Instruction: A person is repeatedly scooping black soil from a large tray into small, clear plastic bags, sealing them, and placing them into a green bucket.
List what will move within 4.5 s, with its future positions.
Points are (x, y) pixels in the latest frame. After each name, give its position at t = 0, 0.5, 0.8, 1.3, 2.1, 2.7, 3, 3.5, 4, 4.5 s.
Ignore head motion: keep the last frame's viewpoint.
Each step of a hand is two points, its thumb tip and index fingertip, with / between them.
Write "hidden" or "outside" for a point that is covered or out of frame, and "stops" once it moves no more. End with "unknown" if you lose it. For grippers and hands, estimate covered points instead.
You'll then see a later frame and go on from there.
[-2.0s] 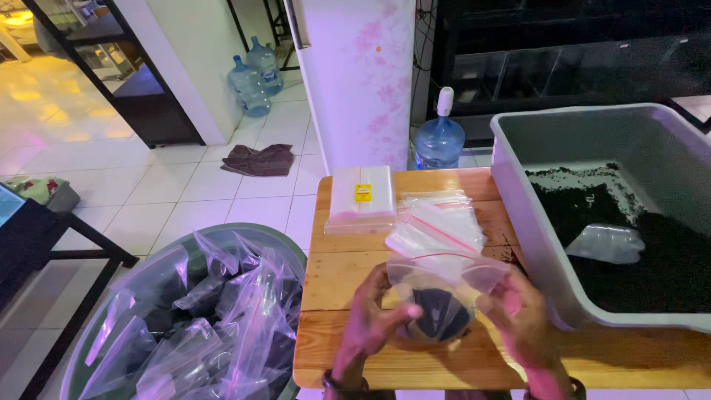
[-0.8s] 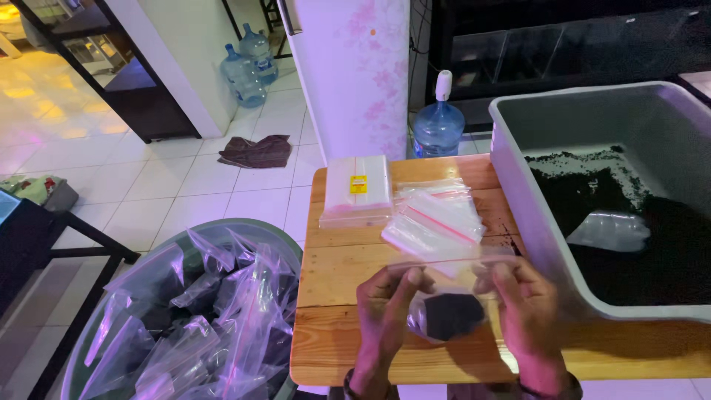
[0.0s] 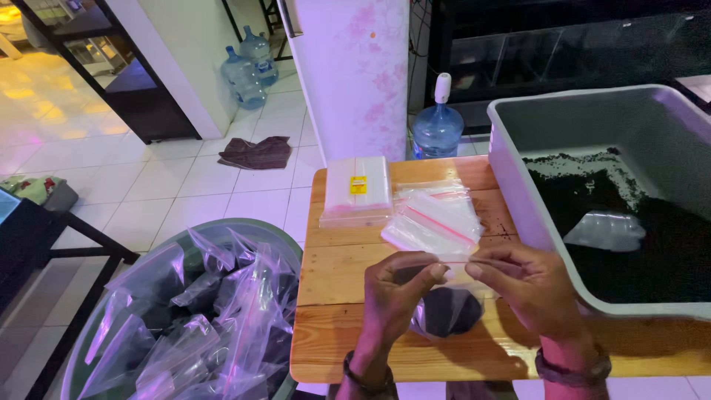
clear zip bag filled with black soil: (447, 302) (448, 305) (443, 302) (447, 303) (450, 292) (379, 268) (307, 271) (220, 300) (252, 277) (289, 278)
left hand: (443, 268)/(438, 262) (449, 270)/(448, 266) (410, 269)/(413, 269) (446, 269)/(444, 264) (418, 285)/(422, 290) (337, 269)/(336, 263) (256, 280)/(258, 278) (161, 319)/(155, 313) (222, 300)/(220, 297) (282, 299)/(278, 327)
right hand: (472, 269)/(474, 260) (457, 272)/(457, 265) (458, 273)/(459, 271) (464, 272)/(464, 267) (481, 287)/(477, 302) (411, 238)/(404, 244) (331, 239)/(327, 244) (235, 261)/(231, 267) (246, 238)/(248, 245) (272, 252)/(281, 261)

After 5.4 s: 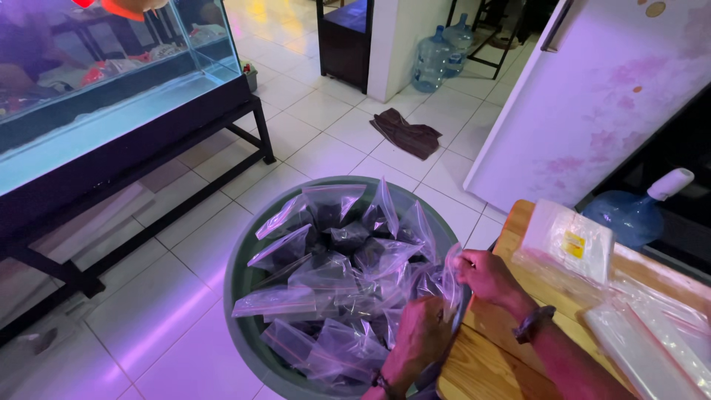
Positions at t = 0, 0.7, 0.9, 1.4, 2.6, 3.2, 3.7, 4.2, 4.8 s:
clear zip bag filled with black soil: (448, 283) (423, 277) (424, 277) (424, 284) hidden hidden hidden hidden hidden
clear zip bag with red seal strip: hidden hidden hidden (660, 348) (681, 368) (698, 382) (666, 368) (665, 362) (653, 348)
left hand: (454, 307)/(440, 327) (458, 297)/(451, 300) (451, 296)/(402, 261) (436, 304)/(426, 281) (658, 336)/(635, 323) (661, 331)/(646, 339) outside outside outside/(701, 378)
right hand: (454, 258)/(451, 272) (438, 272)/(434, 257) (446, 269)/(448, 251) (613, 361)/(620, 347) (657, 393)/(655, 387) outside/(677, 373) outside/(693, 384) (701, 376)/(685, 388) (690, 374)/outside

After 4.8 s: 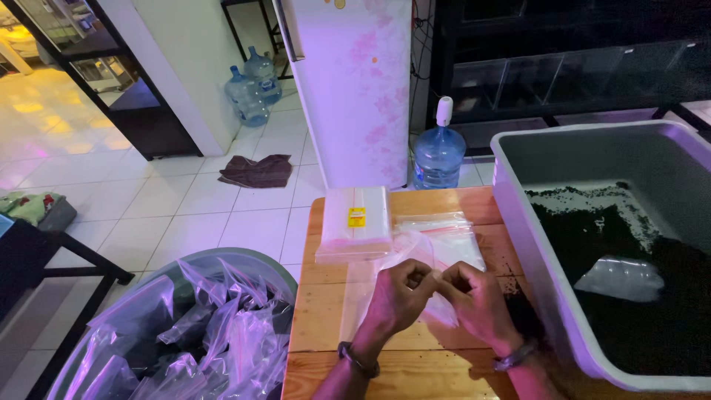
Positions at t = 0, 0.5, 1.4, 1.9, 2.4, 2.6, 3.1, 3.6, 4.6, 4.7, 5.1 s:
clear zip bag with red seal strip: (391, 283) (397, 288) (422, 286) (458, 278) (555, 298) (562, 288) (573, 276) (570, 270) (568, 279) (568, 282) (572, 285)
clear plastic scoop cup: (621, 279) (621, 279) (621, 279) (621, 279) (621, 279) (621, 279) (614, 304) (617, 299) (609, 235) (600, 244) (608, 268)
left hand: (439, 275)/(435, 280) (430, 268)/(436, 277) (425, 272)/(414, 280) (431, 290)/(425, 295) (539, 278)/(521, 278) (534, 263)/(514, 266) (548, 256)/(531, 265) (541, 254)/(529, 261) (545, 271)/(541, 261) (545, 271)/(542, 263) (552, 273)/(544, 265)
right hand: (431, 281)/(447, 295) (436, 279)/(443, 289) (456, 270)/(463, 269) (500, 282)/(478, 248) (581, 281)/(570, 277) (635, 253)/(632, 224) (646, 332)/(601, 294) (630, 329)/(616, 297) (617, 247)/(596, 242) (607, 260)/(601, 261) (630, 297)/(631, 289)

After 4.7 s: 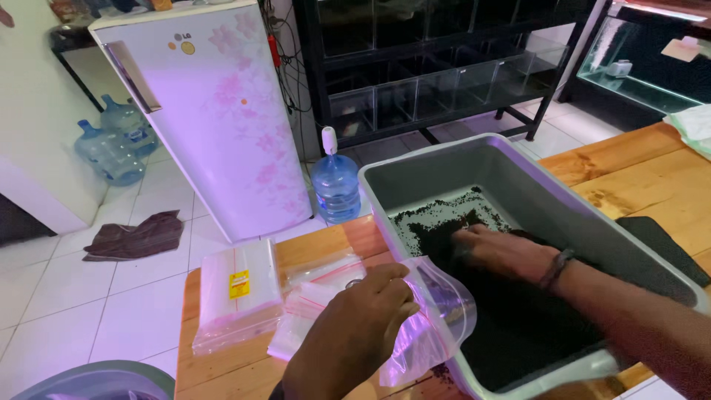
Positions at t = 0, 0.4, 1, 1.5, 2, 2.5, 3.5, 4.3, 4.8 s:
clear zip bag with red seal strip: (429, 320) (431, 324) (432, 332) (433, 337) (428, 333) (433, 318) (437, 320) (444, 326) (433, 337)
clear plastic scoop cup: (467, 251) (476, 274) (495, 250) (450, 276) (439, 262) (481, 236) (488, 278) (481, 265) (442, 267)
left hand: (413, 309)/(409, 301) (417, 311)/(410, 304) (421, 311)/(410, 310) (424, 300)/(415, 301) (420, 299)/(415, 290) (411, 297)/(403, 302) (422, 307)/(414, 312) (428, 304)/(424, 311) (416, 298)/(414, 307)
right hand: (475, 264)/(471, 266) (498, 294)/(497, 287) (524, 276)/(528, 268) (516, 274)/(476, 288) (479, 291)/(467, 290) (508, 227)/(486, 227) (500, 280)/(470, 280) (516, 257)/(471, 245) (468, 296)/(421, 271)

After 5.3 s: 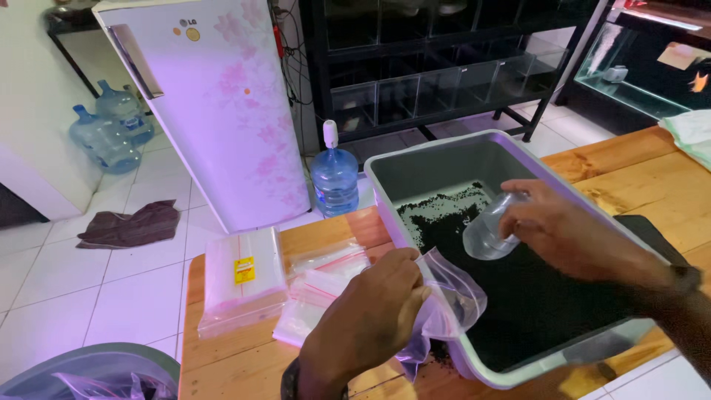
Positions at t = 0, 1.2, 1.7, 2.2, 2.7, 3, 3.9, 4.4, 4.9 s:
clear zip bag with red seal strip: (444, 307) (449, 306) (446, 308) (435, 319) (443, 308) (447, 305) (445, 307) (438, 316) (445, 307)
clear plastic scoop cup: (494, 228) (492, 257) (489, 238) (457, 245) (505, 209) (493, 264) (504, 234) (460, 254) (510, 217)
right hand: (509, 229)/(507, 244) (513, 256)/(500, 261) (523, 237)/(493, 240) (465, 281)/(462, 279) (519, 218)/(500, 219) (514, 278)/(505, 288) (535, 230)/(510, 236) (479, 289)/(460, 282) (526, 231)/(509, 231)

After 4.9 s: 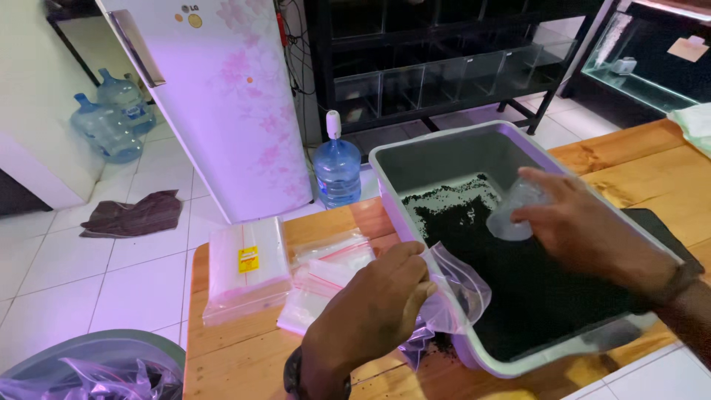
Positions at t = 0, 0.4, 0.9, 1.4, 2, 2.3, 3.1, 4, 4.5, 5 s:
clear plastic scoop cup: (517, 210) (503, 270) (512, 257) (490, 233) (475, 239) (515, 221) (501, 271) (468, 239) (509, 209) (501, 295)
right hand: (533, 224)/(515, 224) (521, 288)/(515, 299) (535, 256)/(518, 261) (522, 230)/(495, 229) (503, 285)/(481, 271) (533, 236)/(511, 230) (523, 270)/(511, 278) (487, 268)/(469, 260) (527, 237)/(511, 231) (513, 306)/(515, 322)

